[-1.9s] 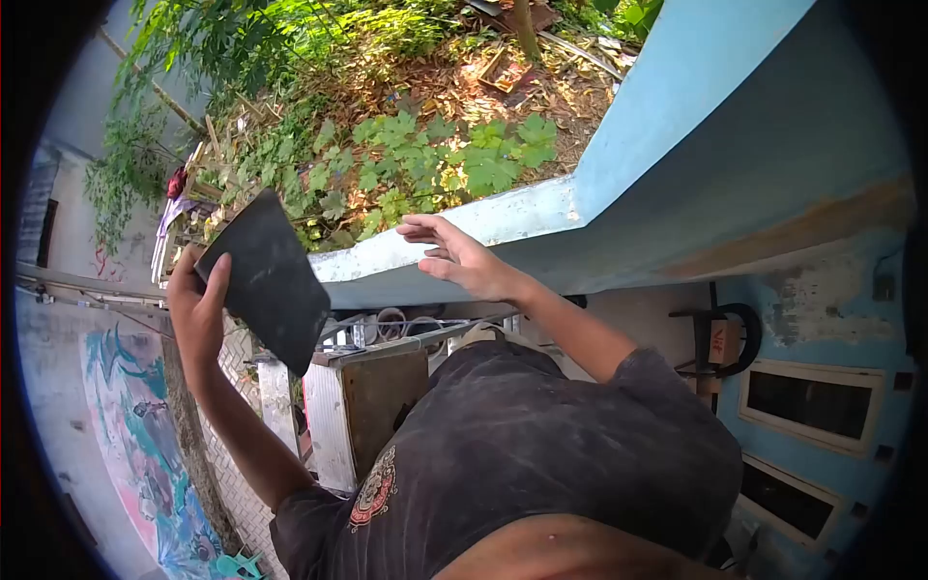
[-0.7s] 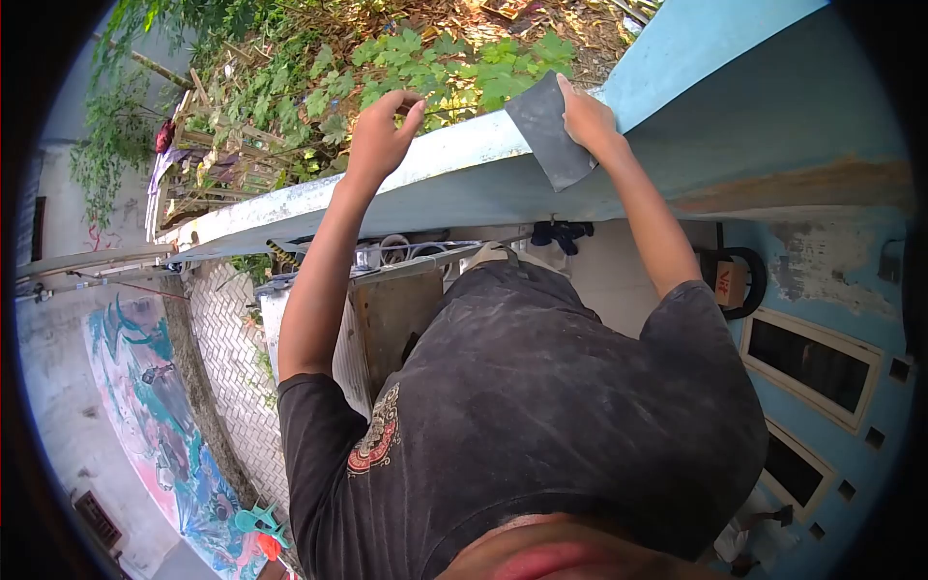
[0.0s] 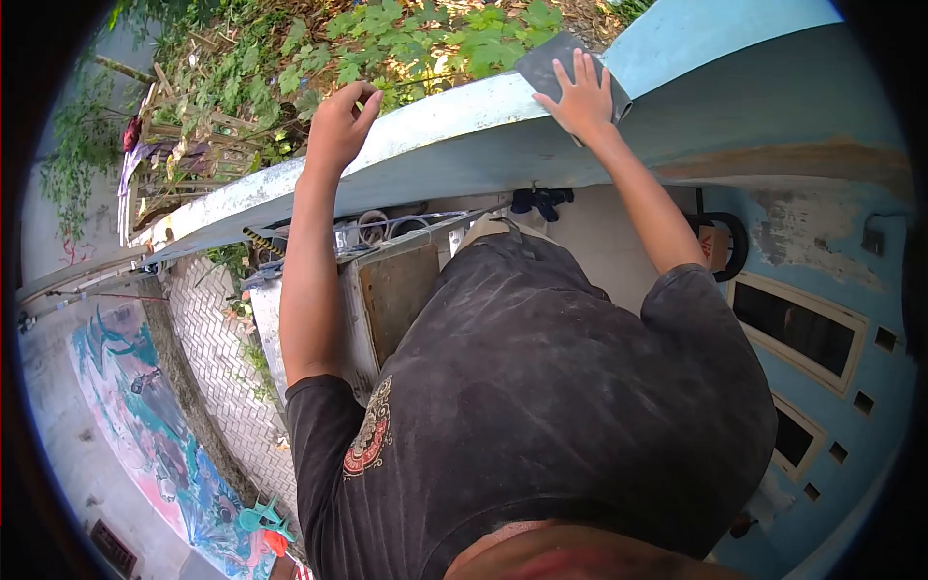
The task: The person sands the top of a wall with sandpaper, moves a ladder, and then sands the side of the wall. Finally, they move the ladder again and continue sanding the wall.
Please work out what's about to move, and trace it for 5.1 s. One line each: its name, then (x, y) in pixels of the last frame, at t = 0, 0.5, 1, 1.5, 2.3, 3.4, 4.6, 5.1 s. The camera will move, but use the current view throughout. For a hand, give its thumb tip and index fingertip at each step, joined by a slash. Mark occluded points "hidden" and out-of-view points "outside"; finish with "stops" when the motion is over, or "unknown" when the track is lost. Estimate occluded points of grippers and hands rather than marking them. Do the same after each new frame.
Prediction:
dark gray sandpaper sheet: (571, 84) (566, 86) (557, 84) (542, 84) (545, 79) (540, 98) (494, 112) (544, 87)
left hand: (380, 96)/(373, 97) (387, 99)/(381, 99) (404, 108)/(395, 106) (403, 108)/(393, 109) (399, 105)/(385, 107) stops
right hand: (536, 94)/(558, 58) (529, 94)/(554, 58) (521, 93)/(544, 59) (507, 94)/(531, 59) (524, 74)/(549, 44) (504, 107)/(517, 74) (497, 133)/(476, 106) (544, 116)/(532, 82)

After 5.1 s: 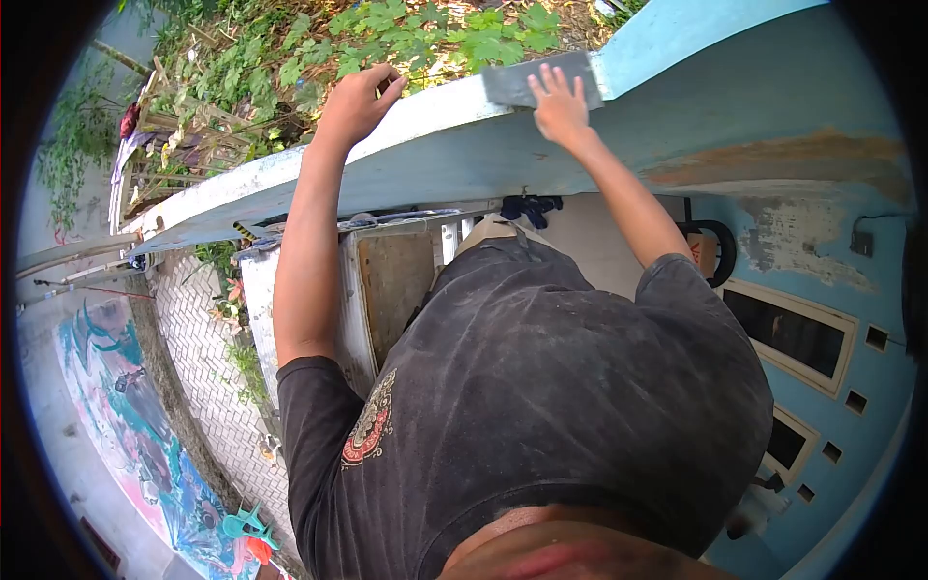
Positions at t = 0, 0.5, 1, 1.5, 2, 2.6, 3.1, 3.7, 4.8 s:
dark gray sandpaper sheet: (542, 81) (538, 74) (494, 95) (459, 112) (455, 118) (511, 83) (513, 80) (532, 77) (497, 87)
right hand: (542, 108)/(531, 76) (534, 94)/(534, 63) (491, 124)/(484, 95) (461, 139)/(451, 110) (465, 139)/(454, 111) (506, 104)/(500, 77) (506, 99)/(503, 73) (524, 98)/(517, 71) (495, 112)/(491, 82)

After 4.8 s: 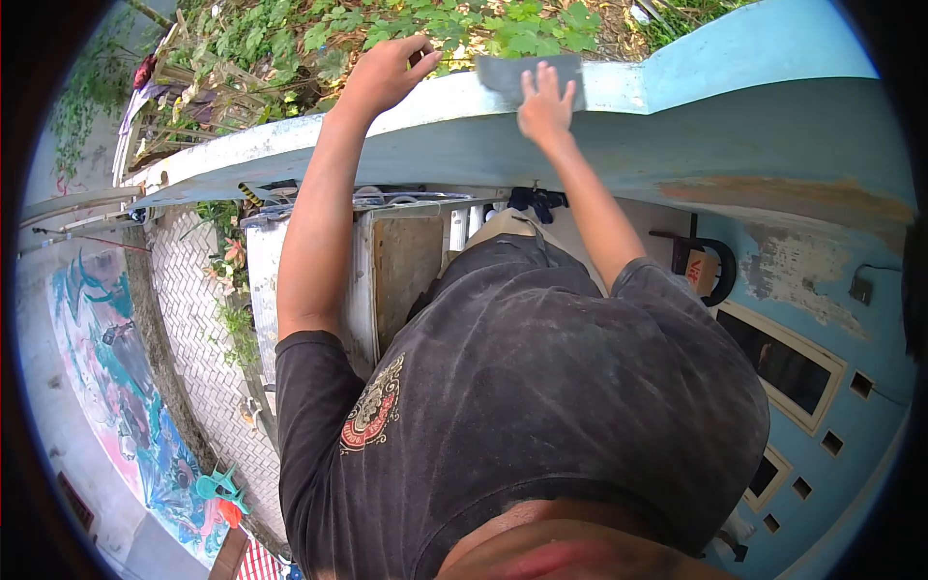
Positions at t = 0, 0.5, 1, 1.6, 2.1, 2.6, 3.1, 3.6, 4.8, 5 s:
dark gray sandpaper sheet: (531, 81) (511, 97) (515, 110) (502, 88) (493, 84) (534, 73) (578, 71) (596, 75) (563, 75) (510, 89)
right hand: (525, 106)/(526, 75) (509, 124)/(507, 94) (529, 132)/(526, 99) (506, 113)/(499, 88) (495, 110)/(486, 84) (528, 93)/(526, 65) (564, 87)/(565, 58) (575, 93)/(580, 63) (555, 97)/(551, 68) (510, 117)/(505, 86)

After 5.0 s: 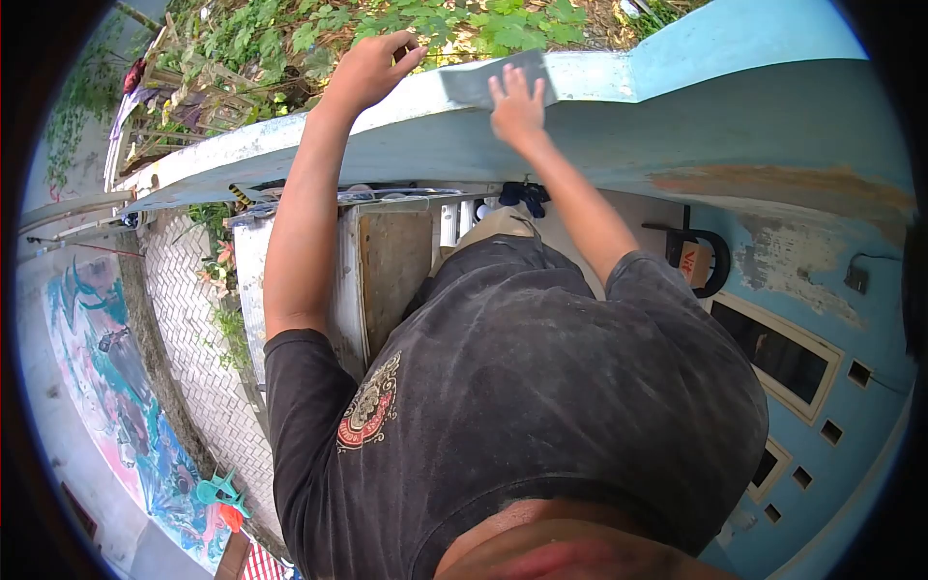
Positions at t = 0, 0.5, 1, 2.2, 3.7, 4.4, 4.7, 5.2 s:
dark gray sandpaper sheet: (497, 81) (512, 75) (477, 89) (536, 65) hidden (379, 105) (385, 115) (399, 109)
left hand: (424, 50)/(411, 51) (426, 49)/(412, 51) (427, 50)/(413, 51) (428, 55)/(414, 55) (440, 78)/(427, 77) (423, 85)/(422, 82) (418, 90)/(416, 85) (407, 86)/(408, 82)
right hand: (497, 109)/(492, 78) (510, 97)/(511, 66) (481, 113)/(475, 85) (529, 84)/(526, 56) unknown

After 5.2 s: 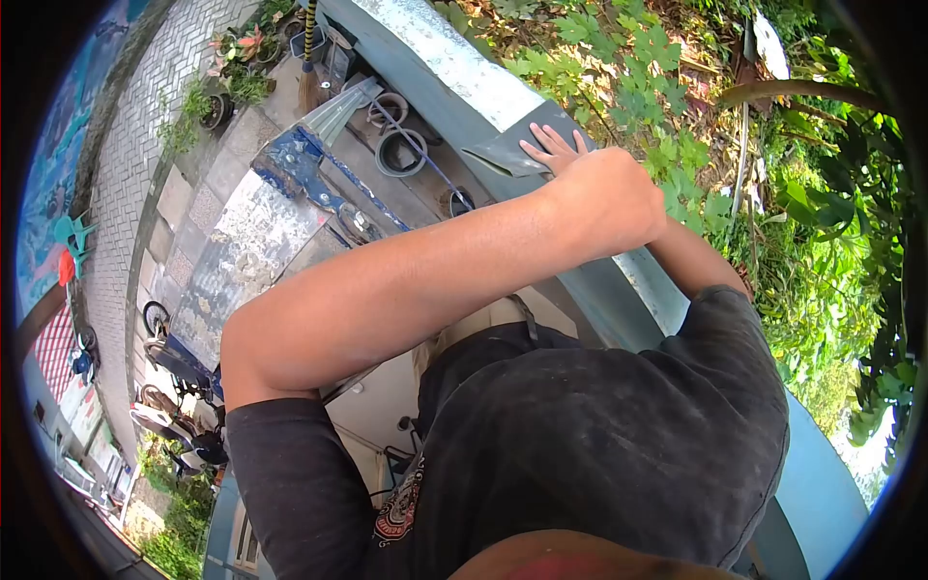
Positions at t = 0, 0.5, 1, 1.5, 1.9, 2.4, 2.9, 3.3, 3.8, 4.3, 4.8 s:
dark gray sandpaper sheet: (534, 142) (554, 162) (539, 146) (497, 104) (527, 125) (569, 157) (540, 148) (497, 112) (567, 164) (539, 151) (478, 88)
left hand: (610, 228)/(611, 218) (595, 211)/(599, 190) (598, 195)/(598, 188) (610, 213)/(610, 205) (607, 214)/(610, 208) (611, 220)/(609, 211) (618, 206)/(615, 203) (617, 216)/(614, 213) (622, 219)/(616, 215) (618, 209)/(617, 202) (622, 213)/(622, 209)
right hand: (542, 174)/(521, 144) (544, 183)/(529, 145) (554, 198)/(536, 151) (503, 134)/(486, 104) unknown

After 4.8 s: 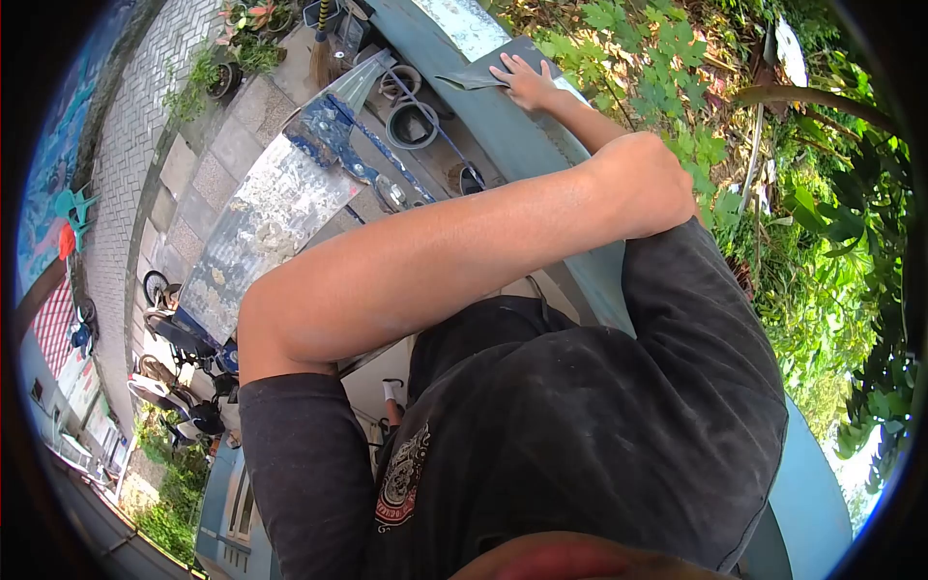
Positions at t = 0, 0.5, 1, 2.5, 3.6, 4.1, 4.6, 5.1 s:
dark gray sandpaper sheet: (502, 67) (562, 141) hidden (629, 244) (518, 71) (617, 236) (548, 113) (509, 78)
right hand: (511, 93)/(492, 69) (581, 181)/(565, 144) unknown

